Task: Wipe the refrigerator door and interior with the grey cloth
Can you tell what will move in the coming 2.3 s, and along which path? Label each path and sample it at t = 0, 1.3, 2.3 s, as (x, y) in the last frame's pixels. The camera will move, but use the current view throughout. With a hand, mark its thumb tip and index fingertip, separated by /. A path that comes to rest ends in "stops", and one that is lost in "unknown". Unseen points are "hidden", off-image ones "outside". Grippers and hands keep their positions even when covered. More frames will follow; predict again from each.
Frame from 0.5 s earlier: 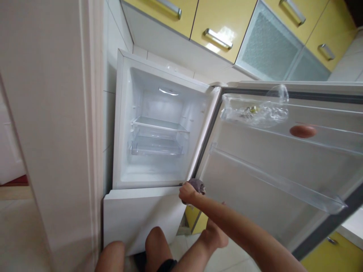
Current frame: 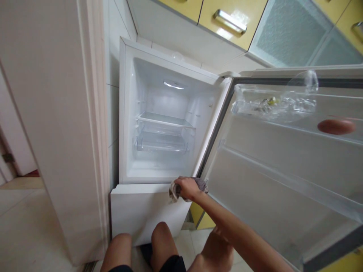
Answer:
grey and cream cloth: (187, 188) (142, 186) (134, 171)
left hand: (236, 250)/(243, 234) (149, 207)/(143, 188) (138, 171)/(135, 170)

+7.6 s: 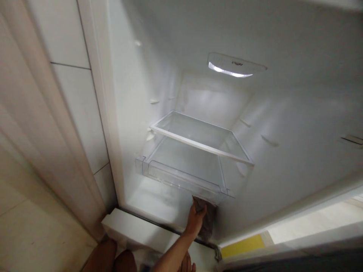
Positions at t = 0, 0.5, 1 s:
grey and cream cloth: (206, 216) (178, 205) (151, 195)

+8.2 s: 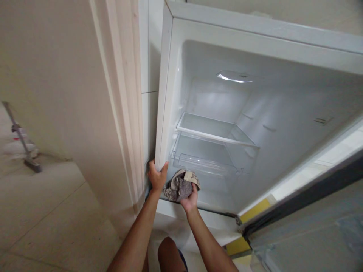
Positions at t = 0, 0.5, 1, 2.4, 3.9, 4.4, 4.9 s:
grey and cream cloth: (181, 186) (185, 205) (204, 209) (177, 152) hidden hidden (216, 158)
left hand: (166, 162)/(157, 161) (161, 169)/(159, 167) (198, 243)/(205, 217) (181, 151)/(161, 148) unknown
right hand: (191, 181)/(186, 178) (193, 202)/(191, 196) (206, 208)/(206, 193) (211, 225)/(205, 218) unknown

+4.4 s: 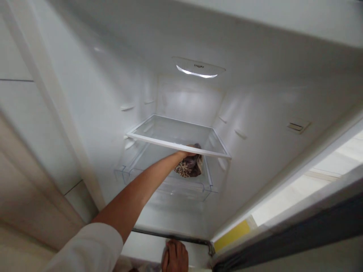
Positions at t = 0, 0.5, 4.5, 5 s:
right hand: (170, 249)/(167, 244) (174, 213)/(172, 207) unknown

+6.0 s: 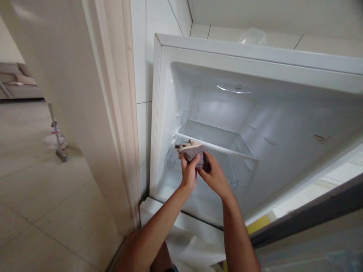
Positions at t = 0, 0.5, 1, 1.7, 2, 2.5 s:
grey and cream cloth: (193, 155) (205, 159) (208, 157) (178, 147) (181, 140) (187, 131)
left hand: (198, 155)/(190, 148) (208, 170)/(202, 156) (160, 160)/(156, 151) (163, 149)/(154, 143) stops
right hand: (200, 168)/(203, 151) (200, 168)/(206, 153) (205, 162)/(209, 149) (180, 146)/(176, 141) (182, 137)/(182, 134) (185, 130)/(187, 128)

